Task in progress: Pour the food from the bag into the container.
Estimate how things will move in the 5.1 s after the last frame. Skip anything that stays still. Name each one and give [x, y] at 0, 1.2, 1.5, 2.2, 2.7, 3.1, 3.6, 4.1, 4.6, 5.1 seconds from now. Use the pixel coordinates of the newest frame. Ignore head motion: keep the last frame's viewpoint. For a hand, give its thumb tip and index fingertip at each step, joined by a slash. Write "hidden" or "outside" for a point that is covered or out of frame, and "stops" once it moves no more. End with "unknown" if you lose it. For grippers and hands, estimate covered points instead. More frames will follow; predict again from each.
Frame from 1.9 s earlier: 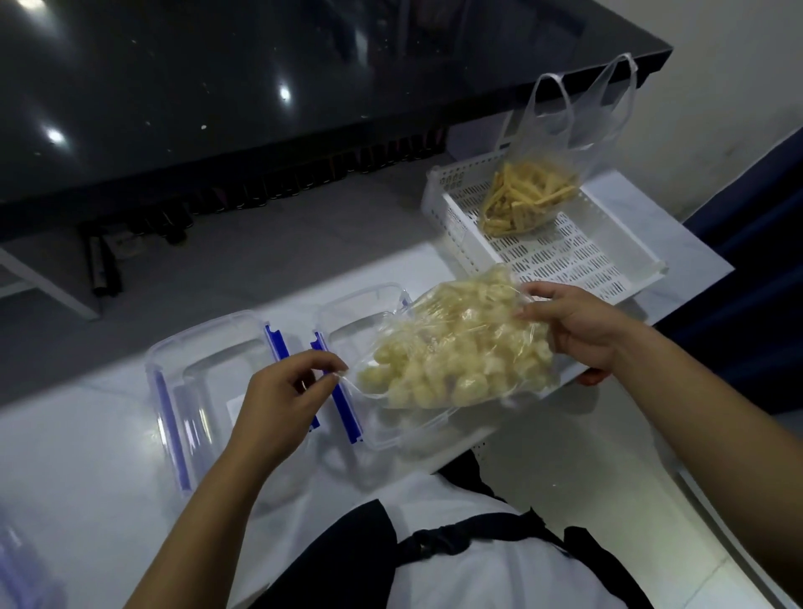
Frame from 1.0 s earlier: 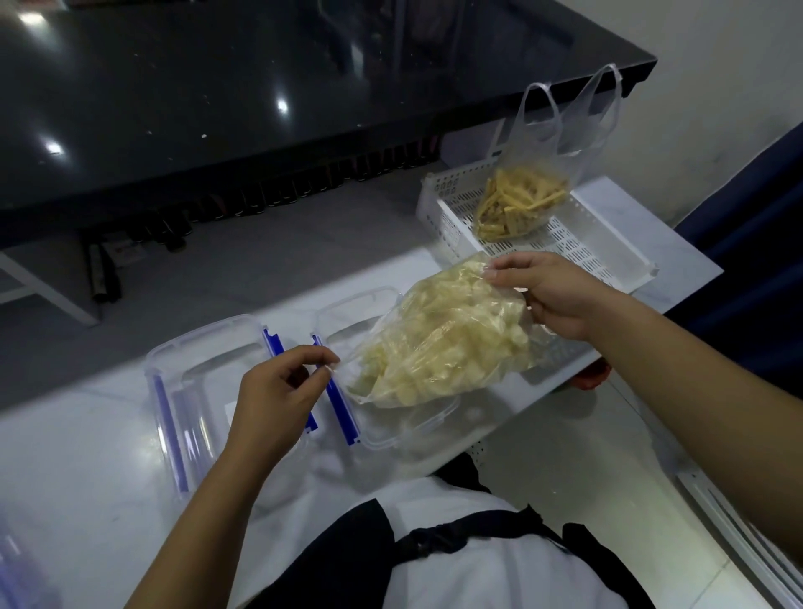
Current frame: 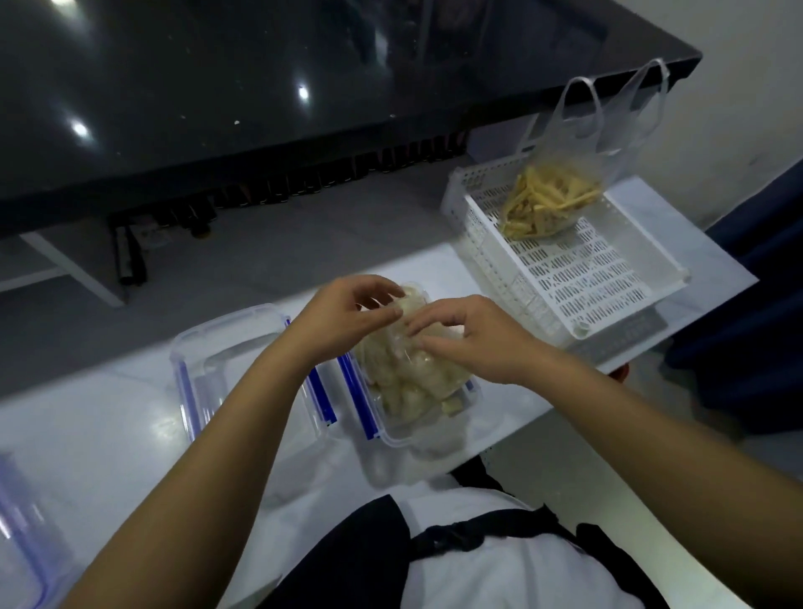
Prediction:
clear plastic bag (for pale food puffs): [408, 352] [418, 343] [422, 338] [441, 347] [451, 337] [454, 338] [450, 321] [455, 302] [464, 283] [459, 281]
clear container with blue clips (for pale food puffs): [408, 383] [407, 380] [409, 375] [440, 386] stops
pale food puffs: [408, 374] [412, 363] [416, 359] [437, 366] [442, 368] [447, 370] [443, 369] [446, 371] [450, 383] [450, 383]
left hand: [402, 307]/[407, 291] [364, 251]/[375, 270] [373, 238]/[385, 280] [400, 325]/[406, 318] [407, 311]/[407, 293] [403, 312]/[414, 309] [397, 325]/[400, 303] [399, 309]/[404, 289] [391, 297]/[407, 292] [396, 304]/[409, 295]
right hand: [414, 339]/[404, 335] [520, 358]/[493, 378] [530, 356]/[494, 374] [494, 323]/[494, 322] [503, 352]/[506, 337] [518, 340]/[519, 335] [506, 350]/[503, 336] [512, 338]/[514, 328] [522, 333]/[514, 327] [519, 332]/[509, 325]

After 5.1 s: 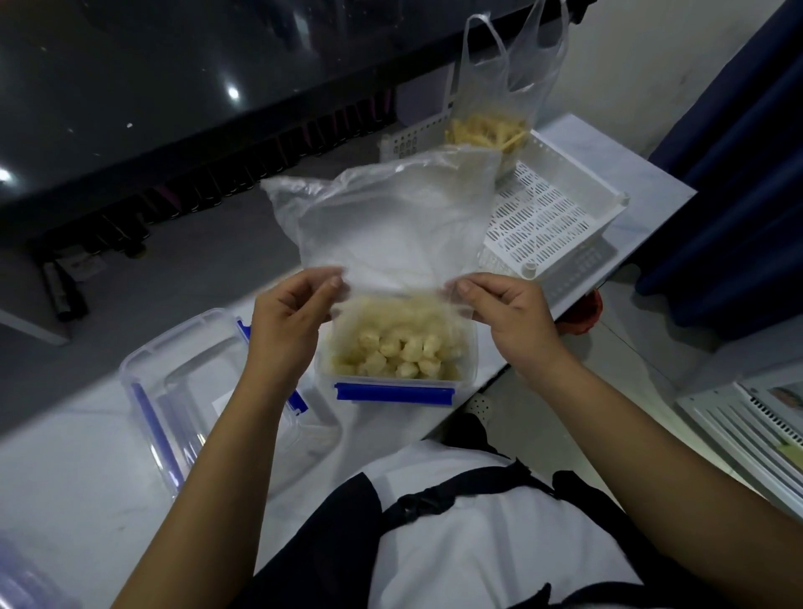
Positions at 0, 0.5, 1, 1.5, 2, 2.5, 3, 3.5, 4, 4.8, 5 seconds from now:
clear plastic bag (for pale food puffs): [395, 245] [400, 252] [408, 230] [399, 217] [393, 237] [388, 220] [378, 253] [382, 242] [416, 307] [594, 193] [602, 179]
left hand: [334, 279]/[344, 268] [342, 314]/[344, 311] [335, 288]/[342, 288] [328, 281]/[337, 278] [324, 279]/[333, 276] [316, 261]/[323, 259] [309, 262]/[317, 257] [309, 269]/[316, 264] [344, 302]/[349, 306] [501, 177]/[502, 177] [524, 188]/[523, 189]
right hand: [461, 282]/[449, 277] [466, 290]/[463, 288] [465, 286]/[462, 283] [466, 272]/[461, 269] [456, 291]/[451, 287] [463, 275]/[455, 273] [449, 279]/[440, 272] [465, 274]/[459, 269] [481, 287]/[488, 287] [673, 195]/[670, 199] [658, 212]/[659, 219]

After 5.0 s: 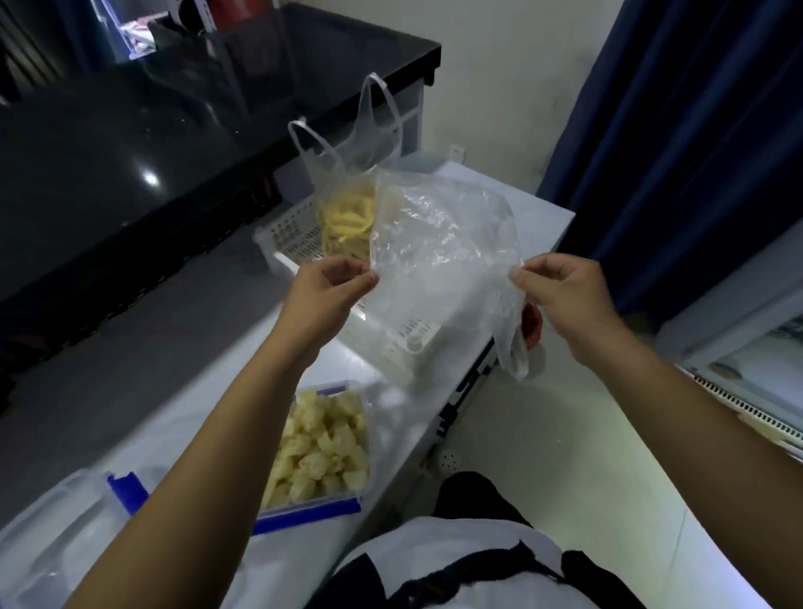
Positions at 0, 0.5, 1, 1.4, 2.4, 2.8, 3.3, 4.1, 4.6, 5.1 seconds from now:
clear plastic bag (for pale food puffs): [442, 257] [452, 269] [440, 295] [434, 277] stops
clear plastic bag (for yellow sticks): [349, 188] [349, 188] [349, 188] [349, 188] [363, 199] [375, 211] [365, 213] [309, 234] [205, 500] outside
yellow food sticks: [348, 224] [348, 224] [348, 224] [348, 224] [367, 218] [376, 229] [369, 233] [335, 270] [263, 502] [197, 592]
left hand: [376, 276]/[375, 277] [446, 268]/[420, 236] [430, 286]/[401, 276] [340, 216]/[303, 180] [345, 119]/[340, 93] [374, 123]/[370, 120] [346, 109]/[347, 105] outside outside unknown
right hand: [509, 271]/[511, 279] [456, 268]/[441, 234] [441, 281]/[423, 270] [408, 145]/[408, 113] [382, 95]/[369, 105] [391, 94]/[377, 115] [417, 187]/[407, 172] [403, 223]/[340, 253] [312, 539]/[235, 551] outside/[199, 585]

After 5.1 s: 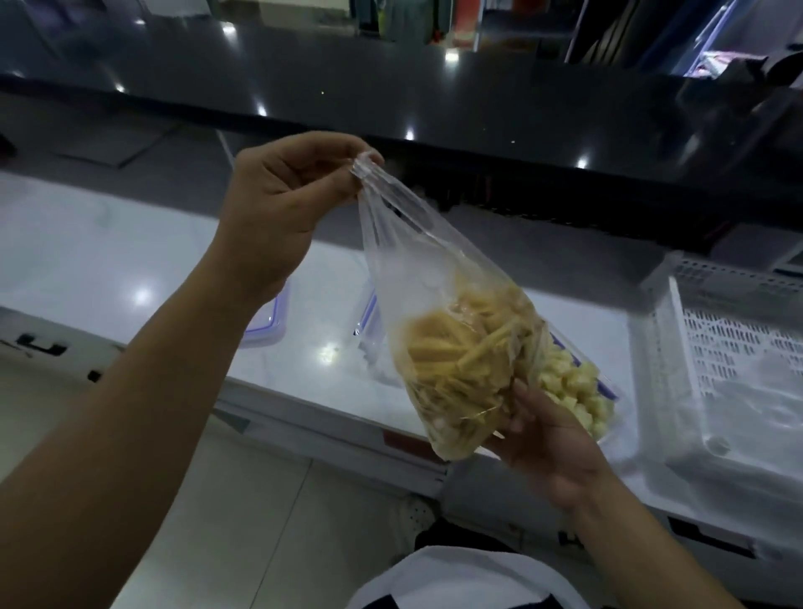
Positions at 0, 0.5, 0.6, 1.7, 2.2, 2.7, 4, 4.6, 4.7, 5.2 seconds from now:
clear plastic bag (for yellow sticks): [458, 333] [439, 242] [437, 239] [452, 309] [448, 304] [457, 296] [457, 295] [436, 285] [419, 294] [412, 293]
yellow food sticks: [469, 364] [450, 269] [448, 263] [463, 318] [456, 310] [464, 304] [460, 300] [433, 293] [420, 299] [410, 299]
left hand: [366, 172]/[371, 141] [384, 100]/[401, 84] [384, 95]/[403, 81] [385, 228]/[392, 220] [375, 247]/[379, 238] [376, 256]/[380, 251] [386, 276]/[388, 266] [387, 282]/[390, 273] [386, 285]/[389, 276] [394, 243]/[401, 234]
right hand: [511, 382]/[485, 361] [495, 275]/[453, 281] [488, 261]/[445, 272] [495, 323]/[508, 316] [495, 308]/[502, 300] [497, 294]/[503, 288] [485, 266]/[494, 271] [443, 258]/[461, 241] [433, 275]/[452, 253] [419, 314]/[431, 302]

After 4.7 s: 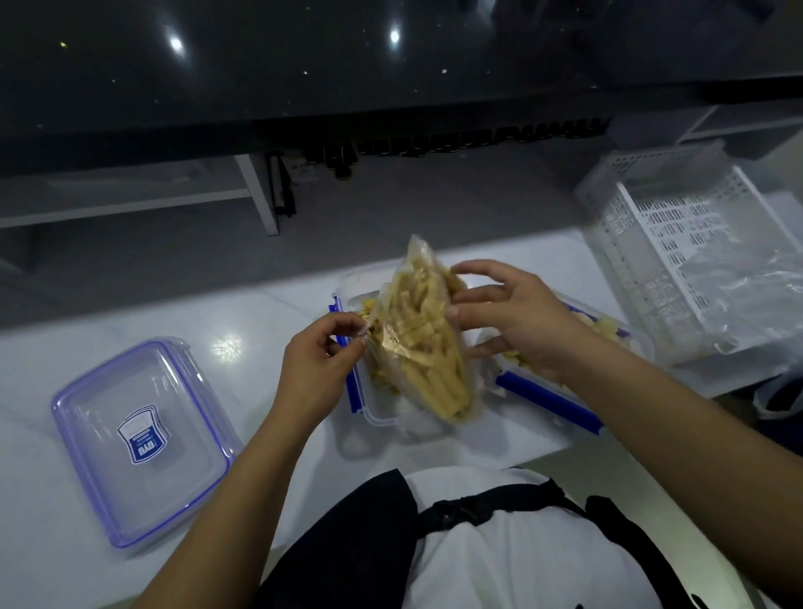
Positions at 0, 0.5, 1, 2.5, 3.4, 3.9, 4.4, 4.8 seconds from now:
clear plastic bag (for yellow sticks): [420, 333] [419, 342] [420, 336] [420, 328] [368, 330] [348, 301] [357, 309] [351, 285]
clear container with blue clips (for yellow sticks): [401, 349] [401, 349] [401, 349] [384, 362] [371, 375] stops
yellow food sticks: [420, 337] [416, 347] [418, 342] [399, 358] [376, 356] stops
left hand: [363, 335]/[366, 325] [366, 288]/[368, 270] [411, 263]/[409, 263] [326, 261]/[349, 277] [331, 380]/[301, 341] [267, 343]/[264, 339] [296, 360]/[299, 352] [295, 339]/[296, 331]
right hand: [446, 314]/[447, 270] [454, 373]/[461, 351] [466, 407]/[473, 414] [547, 371]/[495, 362] [426, 300]/[417, 291] [418, 262]/[412, 265] [422, 310]/[415, 300] [415, 305]/[408, 289]

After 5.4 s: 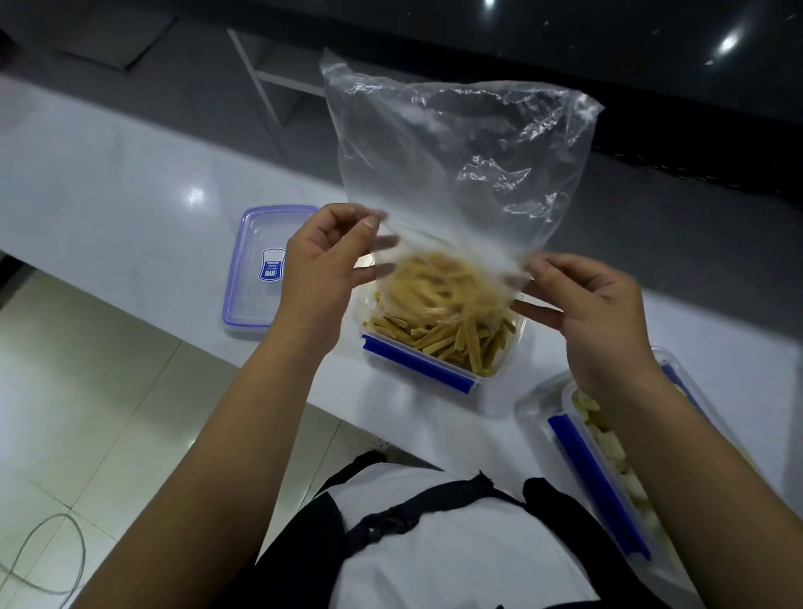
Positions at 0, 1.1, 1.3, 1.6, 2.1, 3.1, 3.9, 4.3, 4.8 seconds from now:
clear plastic bag (for yellow sticks): [454, 195] [423, 191] [431, 191] [421, 183] [409, 186] [396, 187] [444, 218] [504, 305] [719, 455]
yellow food sticks: [442, 314] [423, 315] [427, 313] [420, 322] stops
left hand: [369, 222]/[377, 218] [351, 223]/[354, 219] [351, 217]/[353, 214] [351, 209]/[353, 206] [345, 198]/[347, 197] [327, 195]/[330, 192] [363, 216]/[365, 183] [424, 276]/[428, 220] [611, 386]/[651, 384]
right hand: [535, 263]/[522, 259] [465, 325]/[488, 280] [465, 300]/[469, 286] [482, 282]/[470, 288] [483, 279]/[467, 279] [474, 278]/[460, 276] [536, 276]/[529, 253] [566, 367]/[584, 339] [778, 569]/outside

